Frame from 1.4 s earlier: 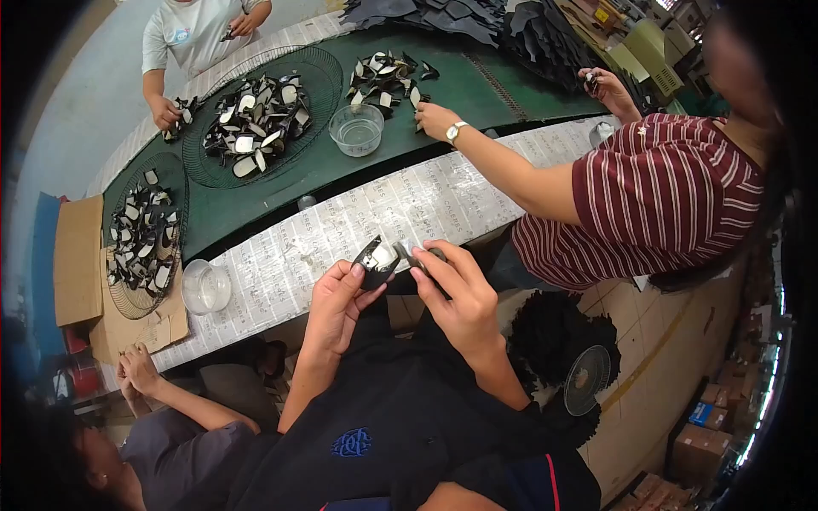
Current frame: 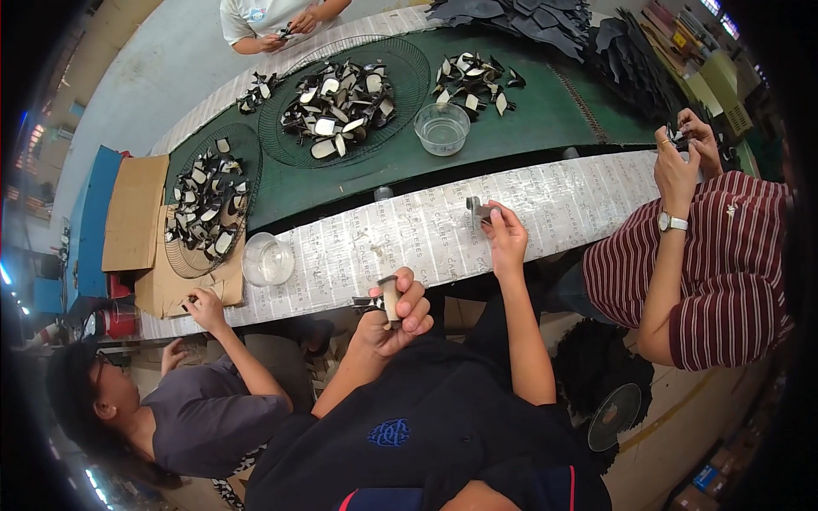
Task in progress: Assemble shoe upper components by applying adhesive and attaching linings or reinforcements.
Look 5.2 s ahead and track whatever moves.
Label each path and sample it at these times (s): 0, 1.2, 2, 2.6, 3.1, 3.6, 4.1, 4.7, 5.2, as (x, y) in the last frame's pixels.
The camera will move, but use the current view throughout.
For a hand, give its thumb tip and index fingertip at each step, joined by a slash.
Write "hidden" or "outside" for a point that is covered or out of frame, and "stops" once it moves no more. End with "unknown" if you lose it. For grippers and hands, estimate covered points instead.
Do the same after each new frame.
folded grey and white wiping cloth: (477, 211) (480, 315) (477, 208) (469, 213) (467, 207) (471, 199) (463, 267) (439, 279) (462, 278)
black and cream shoe heel piece: (382, 301) (444, 282) (415, 282) (380, 112) hidden hidden hidden hidden hidden
black and cream shoe heel piece: hidden hidden hidden hidden hidden (416, 104) (422, 255) (423, 267) (432, 267)
left hand: (367, 287)/(400, 287) (431, 283)/(441, 269) (403, 274)/(421, 269) (364, 105)/(368, 100) (466, 106)/(464, 104) (414, 100)/(422, 100) (411, 257)/(419, 245) (412, 270)/(423, 252) (418, 272)/(428, 254)
right hand: (496, 212)/(491, 203) (497, 329)/(508, 310) (495, 208)/(489, 201) (483, 215)/(479, 206) (478, 209)/(475, 201) (476, 202)/(476, 192) (479, 276)/(481, 258) (449, 300)/(447, 281) (479, 290)/(480, 268)

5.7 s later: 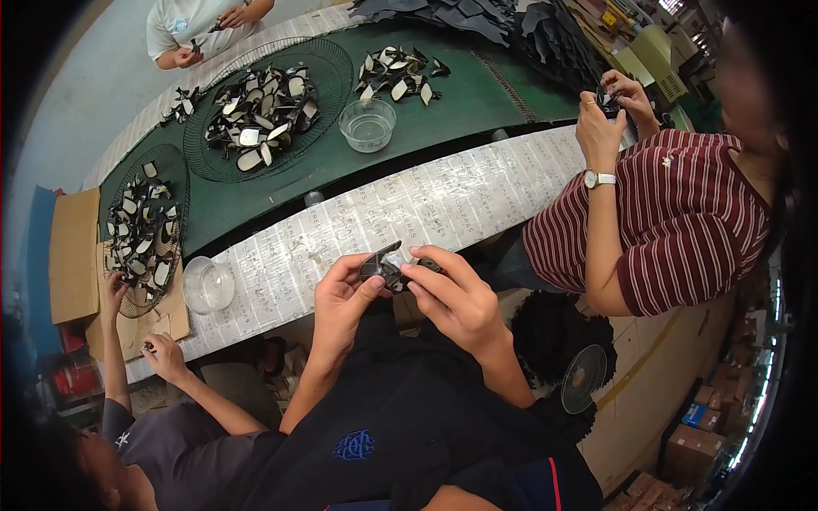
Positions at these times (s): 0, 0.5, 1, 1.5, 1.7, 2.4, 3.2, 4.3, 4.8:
folded grey and white wiping cloth: (400, 263) (431, 252) (413, 268) (416, 257) (415, 256) (403, 262) (399, 271) (401, 209) (399, 207)
black and cream shoe heel piece: (382, 266) (391, 264) (385, 266) (386, 262) (385, 261) (378, 259) (385, 260) (365, 251) hidden
left hand: (380, 278)/(377, 256) (375, 274)/(379, 258) (369, 271)/(378, 264) (367, 267)/(374, 263) (366, 264)/(374, 263) (359, 260)/(370, 262) (375, 271)/(381, 249) (346, 262)/(364, 251) (272, 99)/(284, 91)
right hand: (417, 285)/(412, 264) (448, 266)/(449, 246) (426, 287)/(429, 264) (429, 276)/(429, 256) (427, 276)/(430, 256) (417, 282)/(416, 262) (411, 293)/(412, 274) (420, 204)/(411, 199) (418, 203)/(407, 198)

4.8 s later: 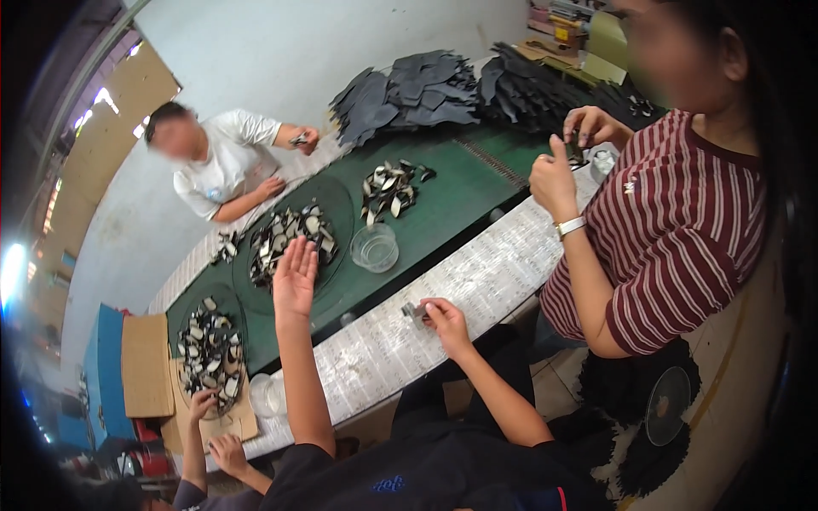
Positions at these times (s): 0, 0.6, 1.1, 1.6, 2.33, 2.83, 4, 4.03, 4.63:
folded grey and white wiping cloth: (415, 313) (410, 314) (414, 307) (420, 312) (391, 380) (390, 385) (412, 358) (413, 354) (408, 366)
black and cream shoe heel piece: hidden hidden (341, 289) (382, 376) (387, 369) (383, 373) (402, 368) stops
left hand: (286, 250)/(296, 240) (370, 208)/(367, 206) (332, 294)/(340, 289) (367, 373)/(380, 368) (377, 378)/(380, 356) (376, 382)/(379, 358) (388, 378)/(385, 358) (386, 377)/(386, 358) (381, 375)/(385, 358)
right hand: (430, 306)/(422, 303) (422, 305)/(416, 304) (428, 300)/(420, 297) (436, 304)/(429, 299) (411, 392)/(401, 378) (409, 396)/(399, 381) (424, 371)/(419, 357) (426, 370)/(422, 355) (420, 377)/(414, 361)

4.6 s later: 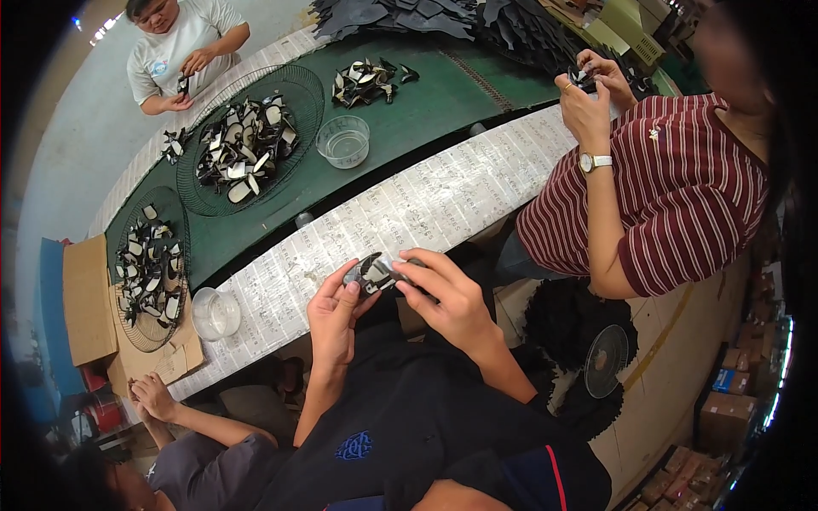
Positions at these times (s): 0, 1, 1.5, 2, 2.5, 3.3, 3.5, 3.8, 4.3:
folded grey and white wiping cloth: (395, 268) (394, 272) (413, 259) (390, 282) (400, 267) (416, 263) (468, 260) (461, 275) (387, 300)
black and cream shoe heel piece: (369, 273) (370, 276) (368, 278) (366, 277) (370, 273) (365, 276) (347, 305) (335, 312) (376, 292)
left hand: (353, 282)/(356, 261) (355, 285)/(358, 265) (348, 283)/(358, 266) (350, 282)/(359, 266) (349, 278)/(359, 263) (350, 283)/(352, 262) (342, 309)/(350, 271) (326, 312)/(341, 275) (367, 298)/(370, 267)
right hand: (408, 284)/(404, 263) (402, 289)/(401, 268) (424, 272)/(425, 250) (402, 296)/(402, 271) (409, 290)/(412, 268) (426, 283)/(431, 264) (477, 276)/(486, 257) (475, 293)/(491, 262) (404, 324)/(400, 307)

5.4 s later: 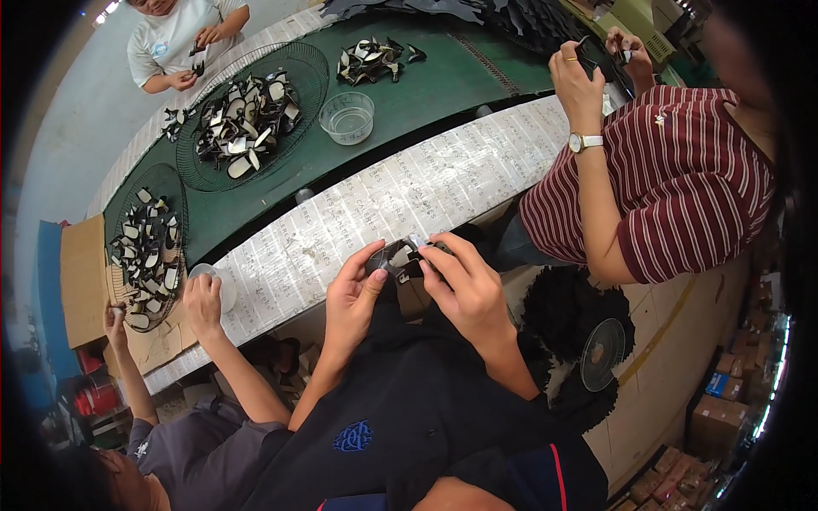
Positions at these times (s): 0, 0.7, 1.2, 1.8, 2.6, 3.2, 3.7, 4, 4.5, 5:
folded grey and white wiping cloth: (419, 244) (394, 174) (399, 180) (407, 214) (446, 261) (434, 274) (438, 246) (464, 250) (426, 265) (449, 215)
black and cream shoe heel piece: (395, 259) (365, 265) (369, 263) (376, 267) (395, 290) (402, 304) (400, 298) (399, 285) (404, 285) (397, 287)
left hand: (384, 272)/(381, 243) (339, 273)/(352, 246) (345, 270)/(354, 244) (355, 272)/(362, 246) (374, 298)/(381, 263) (367, 304)/(395, 272) (372, 303)/(390, 267) (379, 295)/(384, 259) (382, 289)/(387, 258) (377, 283)/(387, 257)
right hand: (430, 267)/(431, 248) (414, 166)/(406, 162) (417, 173)/(409, 167) (421, 194)/(413, 191) (421, 267)/(423, 262) (428, 278)/(423, 284) (454, 245)/(441, 236) (475, 269)/(477, 239) (448, 284)/(435, 263) (462, 215)/(456, 199)

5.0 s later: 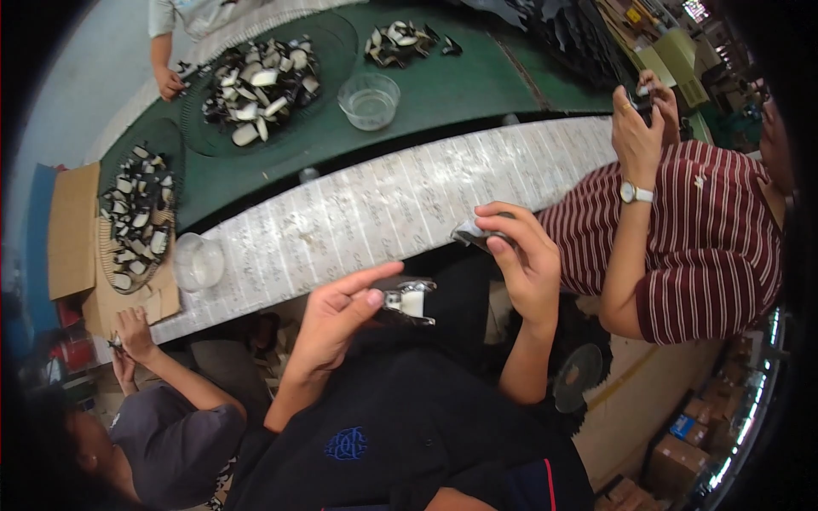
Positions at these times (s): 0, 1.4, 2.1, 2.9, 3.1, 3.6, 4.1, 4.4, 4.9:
folded grey and white wiping cloth: (473, 235) (456, 181) (469, 169) (463, 183) (454, 176) (356, 239) (355, 256) (369, 250) (362, 240)
left hand: (383, 294)/(397, 265) (381, 48)/(376, 47) (335, 246)/(351, 225) (320, 238)/(348, 233) (325, 231)/(349, 228) (317, 239)/(341, 218) (331, 251)/(346, 233) (336, 251)/(349, 231) (347, 256)/(354, 233)
right hand: (486, 238)/(483, 219) (469, 178)/(459, 170) (485, 170)/(475, 159) (481, 181)/(473, 169) (471, 178)/(465, 165) (376, 258)/(367, 233) (374, 272)/(367, 247) (391, 266)/(385, 240) (384, 262)/(368, 239)

